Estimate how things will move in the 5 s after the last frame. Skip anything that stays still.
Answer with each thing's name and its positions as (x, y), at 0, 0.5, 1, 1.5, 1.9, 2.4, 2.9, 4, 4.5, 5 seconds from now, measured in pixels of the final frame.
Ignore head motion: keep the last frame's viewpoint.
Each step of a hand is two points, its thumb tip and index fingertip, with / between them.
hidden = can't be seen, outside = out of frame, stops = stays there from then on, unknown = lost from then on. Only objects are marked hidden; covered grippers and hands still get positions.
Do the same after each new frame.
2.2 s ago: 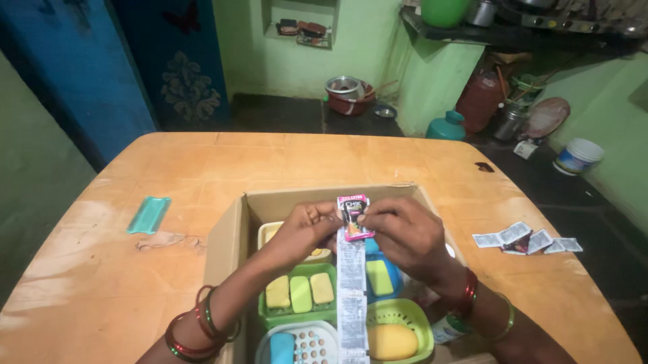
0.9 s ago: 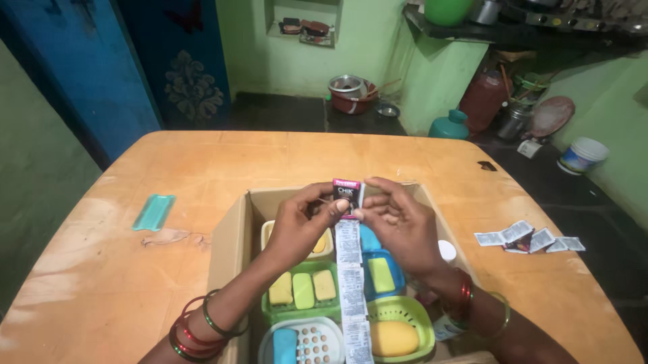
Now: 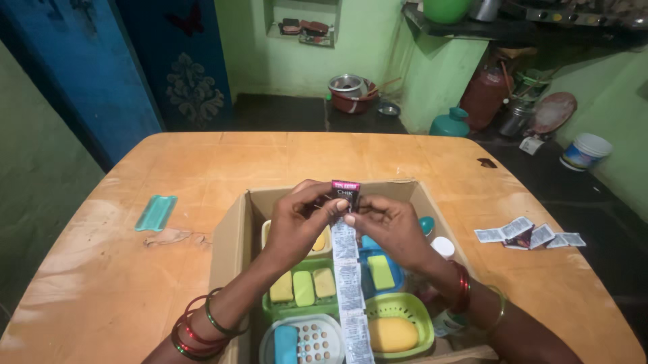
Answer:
strip of black and pink shampoo sachets: (346, 248) (354, 251) (356, 248) (344, 244) (356, 248) (355, 265) (351, 253) stops
left hand: (341, 206)/(342, 191) (359, 232)/(370, 236) (353, 218)/(359, 238) (341, 208)/(344, 212) (348, 216)/(349, 213) (347, 222)/(349, 215) (344, 215)/(347, 214) (349, 221)/(357, 222) (350, 223)/(349, 212) (345, 221)/(347, 211)
right hand: (351, 220)/(343, 208) (389, 202)/(377, 189) (384, 199)/(372, 185) (358, 214)/(347, 201) (357, 208)/(352, 189) (337, 231)/(360, 172) (357, 215)/(350, 201) (377, 195)/(373, 181) (350, 221)/(357, 181) (357, 215)/(353, 196)

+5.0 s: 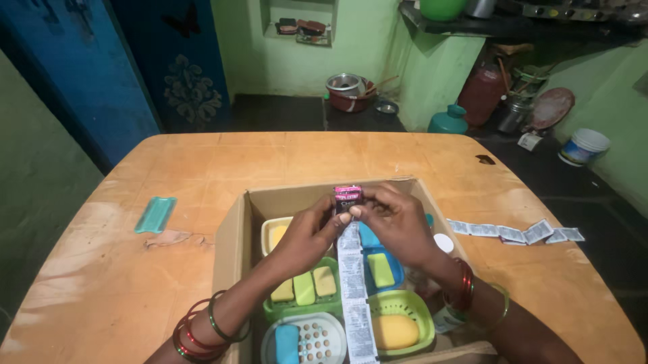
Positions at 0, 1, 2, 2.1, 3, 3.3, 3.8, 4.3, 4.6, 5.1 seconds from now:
strip of black and pink shampoo sachets: (349, 251) (355, 245) (349, 253) (349, 252) (352, 251) (349, 250) (351, 252) (337, 244) (344, 254) (338, 251)
left hand: (346, 218)/(347, 209) (356, 236)/(367, 229) (339, 206)/(342, 197) (339, 205)/(342, 197) (358, 238)/(359, 237) (362, 237)/(370, 238) (350, 219)/(363, 232) (347, 212)/(342, 210) (346, 219)/(341, 185) (347, 212)/(339, 180)
right hand: (357, 212)/(353, 194) (363, 197)/(353, 188) (350, 223)/(336, 207) (350, 223)/(337, 208) (377, 189)/(376, 174) (370, 194)/(380, 178) (367, 223)/(356, 206) (366, 199)/(356, 172) (348, 223)/(366, 176) (351, 210)/(345, 187)

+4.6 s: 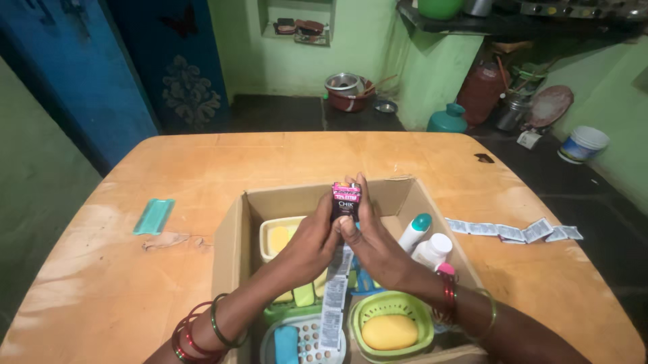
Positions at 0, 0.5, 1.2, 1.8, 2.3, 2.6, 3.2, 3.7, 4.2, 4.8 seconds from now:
strip of black and pink shampoo sachets: (342, 255) (336, 252) (354, 196) (347, 212) (344, 234) (339, 228) (343, 208) (350, 207) (342, 225) (345, 205)
left hand: (344, 220)/(339, 187) (345, 214)/(337, 181) (342, 212)/(344, 182) (347, 223)/(353, 227) (347, 226)/(358, 217) (342, 214)/(351, 210) (337, 222)/(335, 178) (345, 222)/(354, 226) (333, 203)/(357, 220) (342, 214)/(349, 193)
right hand: (346, 224)/(364, 178) (349, 211)/(343, 189) (357, 206)/(347, 192) (371, 193)/(373, 174) (365, 217)/(353, 200) (365, 211)/(354, 190) (352, 219)/(343, 199) (366, 197)/(365, 180) (363, 217)/(350, 201) (359, 205)/(348, 189)

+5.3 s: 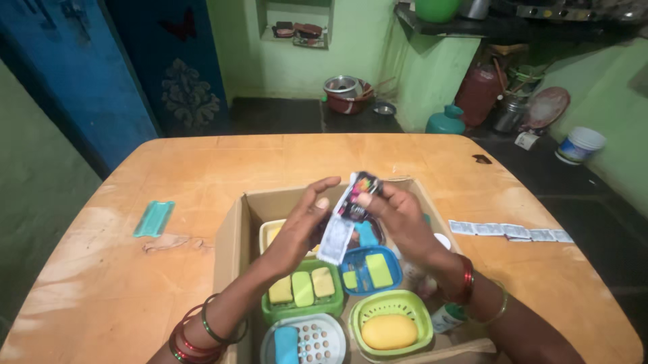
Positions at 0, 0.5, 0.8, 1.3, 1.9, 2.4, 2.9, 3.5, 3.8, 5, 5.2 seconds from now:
strip of black and pink shampoo sachets: (351, 206) (367, 188) (353, 191) (349, 199) (348, 202) (345, 207) (357, 191) (352, 207) (356, 196) (324, 167) (311, 185)
left hand: (323, 207)/(336, 184) (338, 230)/(351, 220) (343, 222)/(346, 209) (343, 213)/(331, 185) (345, 217)/(336, 183) (343, 222)/(328, 183) (345, 223)/(329, 176) (332, 224)/(345, 195) (315, 194)/(322, 183) (227, 105)/(233, 101) (251, 150)/(259, 144)
right hand: (363, 197)/(351, 191) (381, 179)/(367, 181) (354, 203)/(345, 199) (355, 213)/(344, 200) (356, 217)/(354, 183) (358, 221)/(349, 184) (372, 199)/(366, 174) (361, 217)/(360, 166) (365, 213)/(360, 171) (348, 180)/(344, 163) (339, 202)/(334, 183)

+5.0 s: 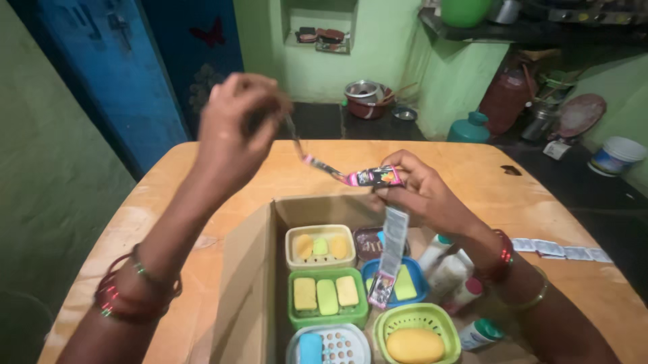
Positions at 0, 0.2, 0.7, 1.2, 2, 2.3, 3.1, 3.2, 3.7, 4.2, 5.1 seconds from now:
strip of black and pink shampoo sachets: (362, 178) (345, 194) (331, 247) (333, 257) (355, 252) (358, 244) (355, 216) (362, 216) (360, 235) (367, 223) (369, 216)
left hand: (272, 116)/(278, 113) (286, 158)/(294, 153) (311, 185)/(317, 175) (322, 203)/(320, 178) (324, 210)/(335, 179) (344, 251)/(363, 217) (335, 225)/(341, 201) (330, 230)/(337, 202) (329, 224)/(347, 217) (347, 227)/(356, 224) (354, 210)/(354, 211)
right hand: (384, 192)/(380, 174) (374, 213)/(368, 193) (346, 270)/(345, 256) (353, 271)/(344, 257) (362, 245)/(356, 233) (366, 234)/(363, 224) (370, 228)/(365, 221) (373, 220)/(367, 215) (384, 234)/(381, 223) (391, 215)/(385, 209) (383, 211)/(376, 208)

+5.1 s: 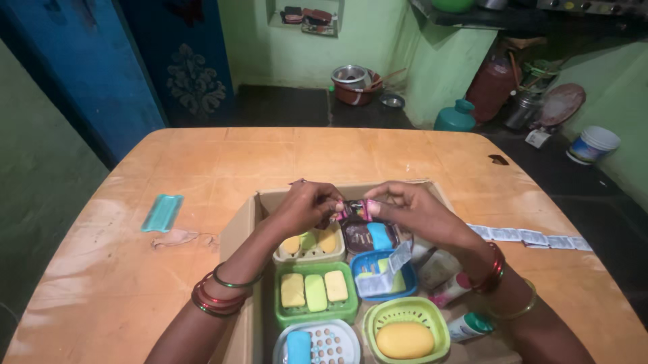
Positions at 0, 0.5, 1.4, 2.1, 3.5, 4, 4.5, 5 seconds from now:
strip of black and pink shampoo sachets: (356, 210) (371, 188) (364, 197) (353, 196) (370, 210) (371, 219) (362, 223) (320, 237)
left hand: (340, 203)/(341, 205) (334, 190)/(332, 189) (309, 240)/(302, 227) (279, 207)/(280, 182) (294, 249)/(298, 234) (299, 240)/(298, 236) (304, 207)/(306, 197) (293, 169)/(287, 136)
right hand: (371, 206)/(363, 202) (394, 198)/(394, 197) (394, 195)/(399, 189) (401, 192)/(405, 185) (403, 189)/(406, 186) (401, 191)/(404, 188) (394, 201)/(392, 205) (373, 276)/(366, 277)

